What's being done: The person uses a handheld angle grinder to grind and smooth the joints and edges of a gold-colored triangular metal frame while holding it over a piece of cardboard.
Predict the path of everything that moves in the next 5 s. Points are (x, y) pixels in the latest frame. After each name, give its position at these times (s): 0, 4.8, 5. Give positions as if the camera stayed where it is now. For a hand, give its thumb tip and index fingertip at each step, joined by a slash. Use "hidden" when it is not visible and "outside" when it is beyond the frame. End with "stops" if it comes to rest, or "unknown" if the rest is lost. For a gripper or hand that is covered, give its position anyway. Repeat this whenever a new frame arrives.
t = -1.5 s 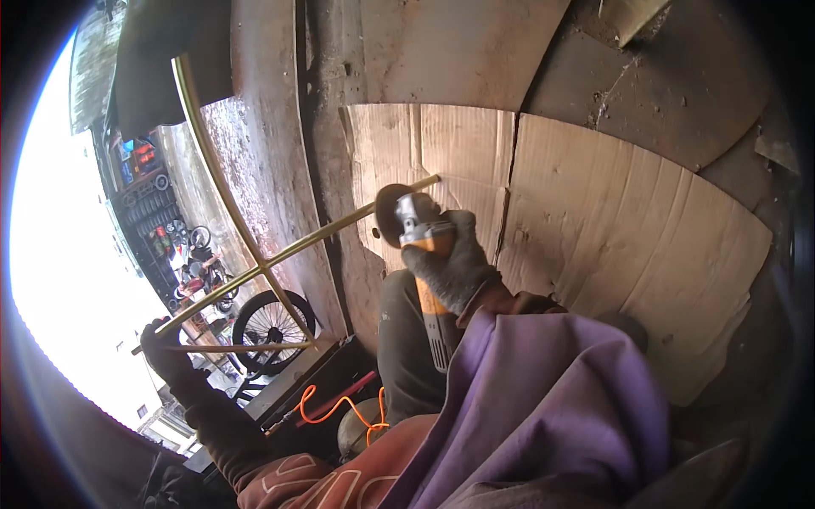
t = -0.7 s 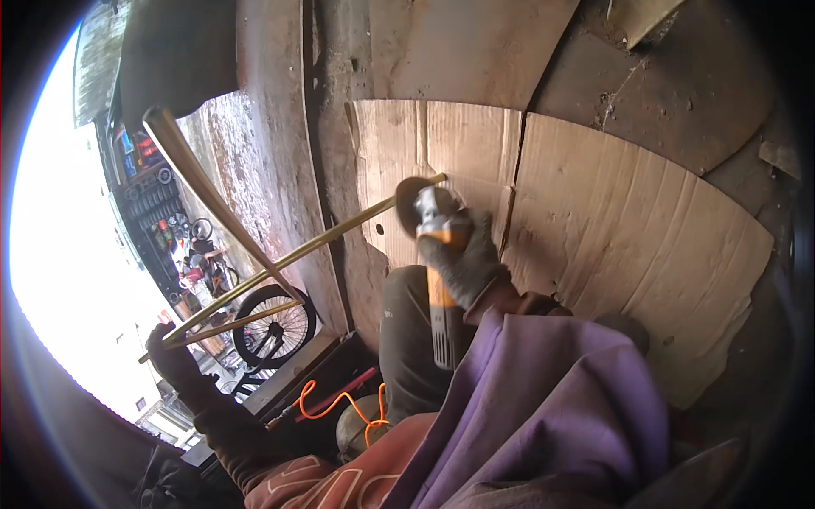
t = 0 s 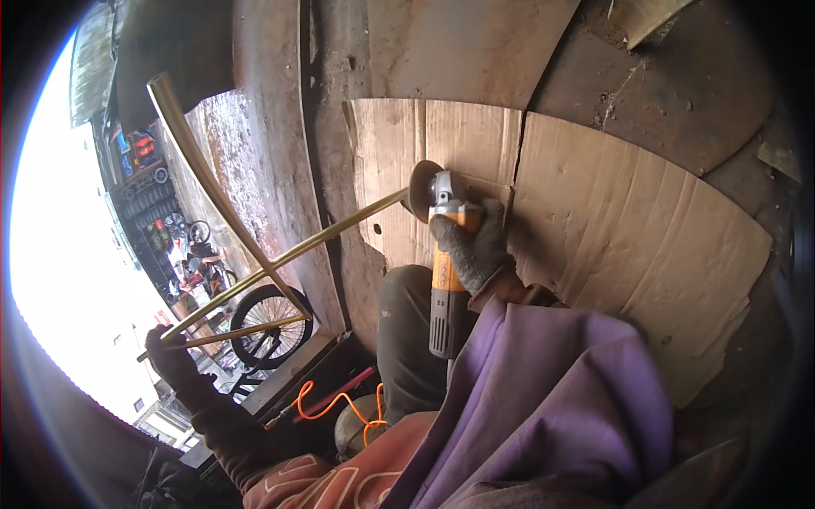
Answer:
orange and grey angle grinder: (450, 253) hidden (460, 268)
left hand: (169, 335)/(160, 328) (153, 322)/(158, 313) (152, 324)/(159, 315)

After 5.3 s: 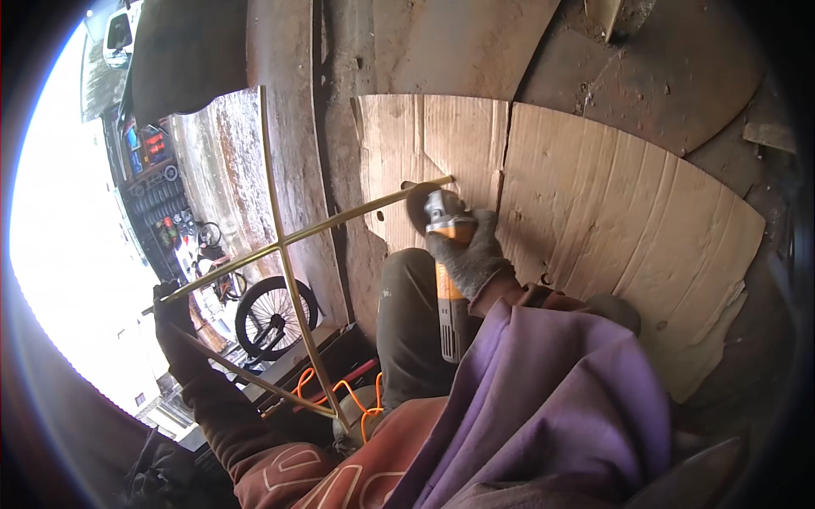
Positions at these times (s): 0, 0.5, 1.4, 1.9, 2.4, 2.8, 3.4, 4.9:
gold triangular metal frame: (281, 243) (285, 261) (286, 265) (289, 267) (282, 266) (280, 264) (280, 259) (287, 268)
orange and grey angle grinder: (450, 261) (445, 264) (443, 264) (458, 250) (446, 262) (437, 272) (443, 274) (450, 265)
left hand: (160, 293)/(165, 289) (181, 317)/(167, 314) (187, 329)/(183, 322) (190, 328)/(186, 324) (185, 320)/(183, 314) (169, 318)/(168, 310) (170, 305)/(162, 299) (174, 311)/(193, 317)
right hand: (434, 240)/(464, 223) (429, 237)/(459, 218) (424, 244)/(457, 220) (429, 237)/(462, 216) (430, 238)/(462, 220) (419, 260)/(452, 231) (429, 258)/(459, 236) (435, 245)/(467, 226)

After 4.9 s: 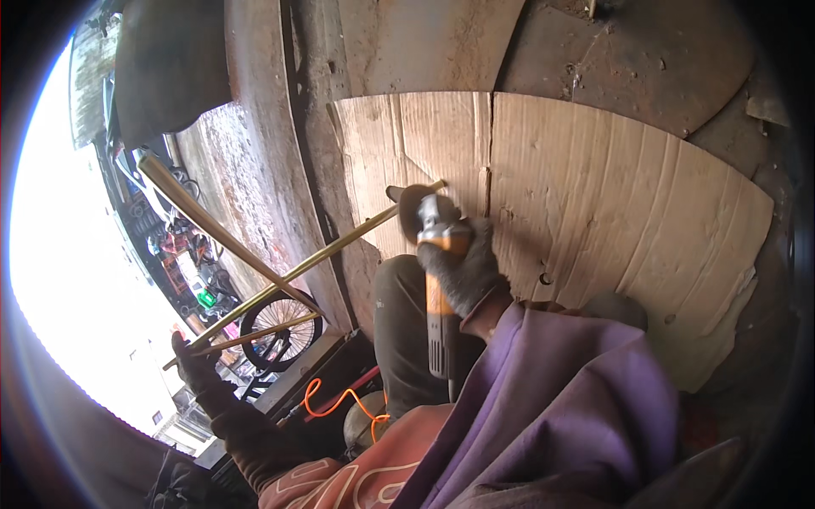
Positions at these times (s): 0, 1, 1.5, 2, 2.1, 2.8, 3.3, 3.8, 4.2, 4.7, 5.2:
gold triangular metal frame: (281, 282) (296, 275) (292, 258) (281, 264) (280, 272) (282, 282) (294, 280) (287, 285) (285, 280) (287, 253) (286, 241)
orange and grey angle grinder: (441, 271) (458, 270) (465, 264) (452, 271) (445, 286) (457, 275) (459, 276) (439, 292) (441, 291) (421, 286) (424, 291)
left hand: (173, 335)/(193, 339) (209, 334)/(199, 332) (156, 310)/(159, 302) (161, 300)/(155, 283) (146, 317)/(142, 296) (167, 318)/(156, 309) (170, 320)/(165, 309) (157, 333)/(159, 312) (152, 331)/(162, 338) (150, 316)/(159, 304) (143, 305)/(144, 295)
right hand: (424, 252)/(457, 227) (448, 236)/(466, 222) (449, 229)/(469, 212) (439, 239)/(469, 220) (425, 264)/(457, 237) (448, 242)/(463, 231) (442, 255)/(464, 223) (421, 277)/(449, 246) (424, 274)/(453, 243) (408, 263)/(431, 242) (410, 265)/(419, 260)

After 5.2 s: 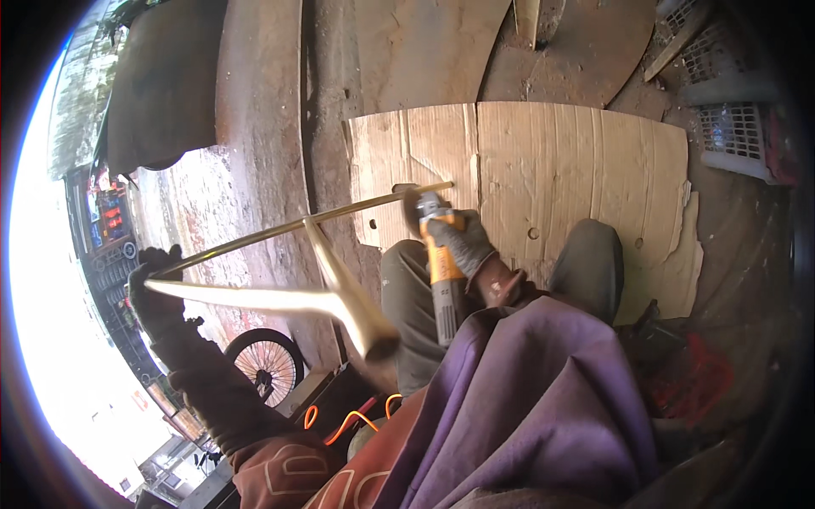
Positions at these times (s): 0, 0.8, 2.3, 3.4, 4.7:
gold triangular metal frame: (308, 220) (289, 210) (305, 235) stops
orange and grey angle grinder: (441, 251) (467, 236) (403, 230) (377, 250) (392, 250)
left hand: (142, 271)/(146, 259) (125, 277)/(140, 260) (160, 311)/(167, 305) (163, 300)/(169, 291) (169, 301)/(167, 282)
right hand: (429, 225)/(433, 226) (449, 215)/(463, 196) (386, 217)/(394, 205) (363, 237)/(379, 213) (382, 231)/(398, 209)

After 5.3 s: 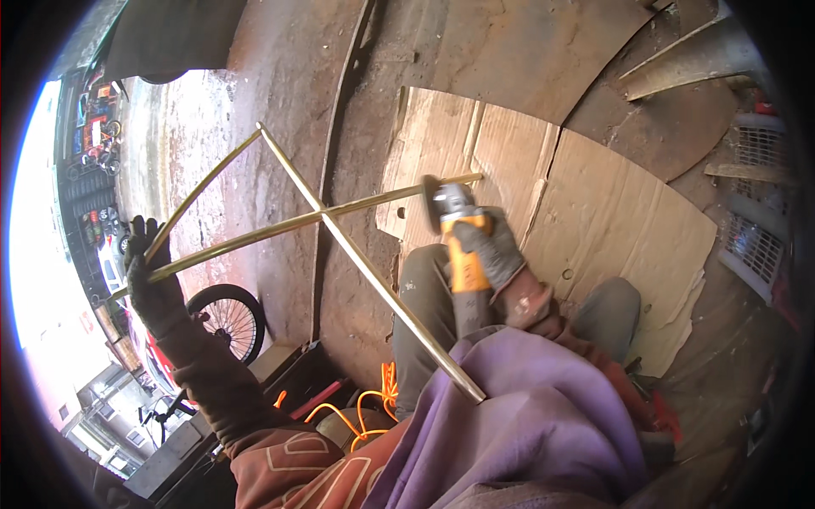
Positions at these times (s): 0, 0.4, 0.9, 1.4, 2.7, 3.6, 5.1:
gold triangular metal frame: (323, 214) (323, 201) (325, 187) (329, 202) (328, 205) (318, 194) (329, 203)
orange and grey angle grinder: (466, 248) (429, 259) (431, 257) (441, 260) (418, 274) (416, 266) (422, 281)
left hand: (134, 262)/(136, 232) (108, 234)/(120, 200) (99, 208)/(111, 170) (87, 248)/(95, 206) (105, 231)/(106, 217) (125, 220)/(132, 199) (121, 233)/(123, 215)
right hand: (454, 228)/(462, 216) (417, 236)/(428, 214) (419, 231)/(421, 227) (427, 235)/(438, 218) (404, 251)/(424, 227) (404, 233)/(415, 227) (405, 260)/(421, 231)

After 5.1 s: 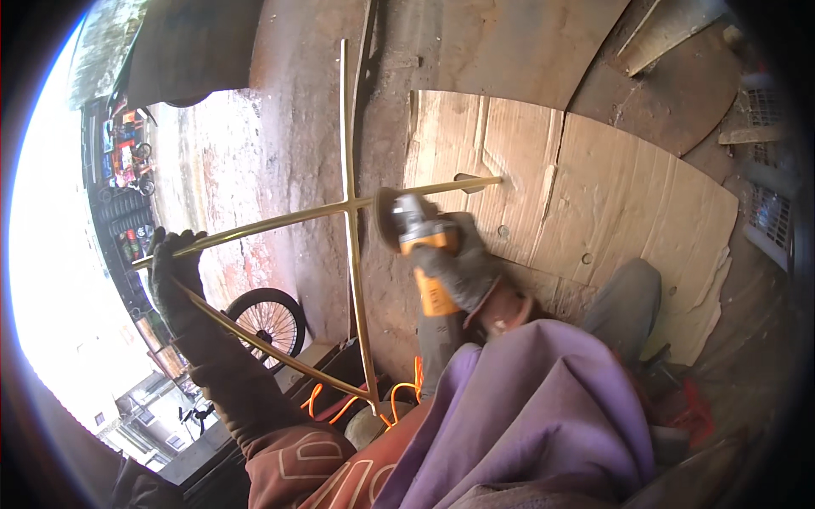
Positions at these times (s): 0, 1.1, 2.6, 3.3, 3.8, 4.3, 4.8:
orange and grey angle grinder: (434, 270) (485, 243) (484, 245) (445, 263) (460, 264) (492, 259) (495, 248)
left hand: (162, 243)/(163, 228) (177, 243)/(185, 237) (174, 223)/(173, 217) (152, 231)/(161, 221) (157, 242)/(164, 229) (163, 253)/(163, 228) (173, 264)/(170, 238)
right hand: (416, 250)/(432, 223) (474, 215)/(492, 204) (477, 219)/(484, 213) (438, 239)/(455, 219) (453, 240)/(465, 224) (486, 235)/(483, 238) (485, 222)/(491, 214)

